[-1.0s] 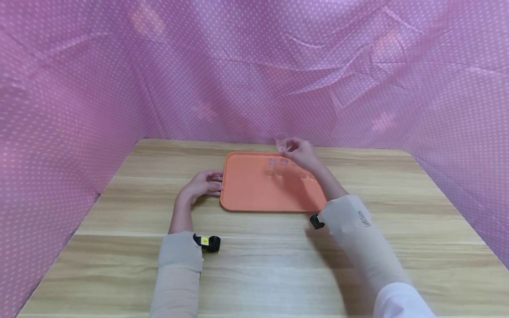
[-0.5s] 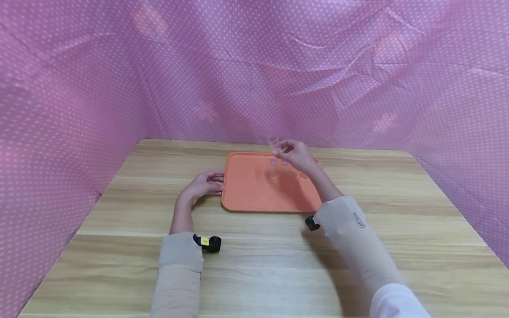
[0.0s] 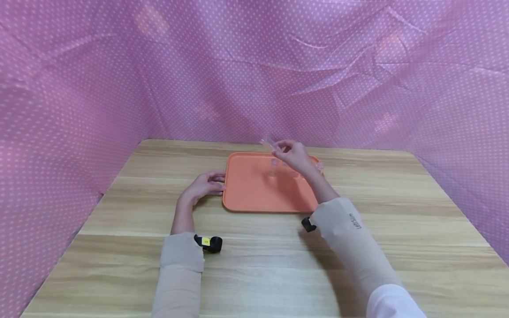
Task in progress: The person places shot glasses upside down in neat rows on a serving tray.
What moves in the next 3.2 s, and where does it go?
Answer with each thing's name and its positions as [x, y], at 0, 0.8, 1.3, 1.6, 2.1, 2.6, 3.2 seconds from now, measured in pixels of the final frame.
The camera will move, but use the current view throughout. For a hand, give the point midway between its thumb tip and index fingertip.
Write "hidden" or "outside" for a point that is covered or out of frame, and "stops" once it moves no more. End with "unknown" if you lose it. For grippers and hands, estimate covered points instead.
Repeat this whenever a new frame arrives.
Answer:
clear shot glass: [268, 145] [268, 153] [266, 156] [266, 162] [265, 164] stops
right hand: [270, 150] [268, 146] [264, 148] [262, 151] [261, 155] [260, 157] [260, 161]

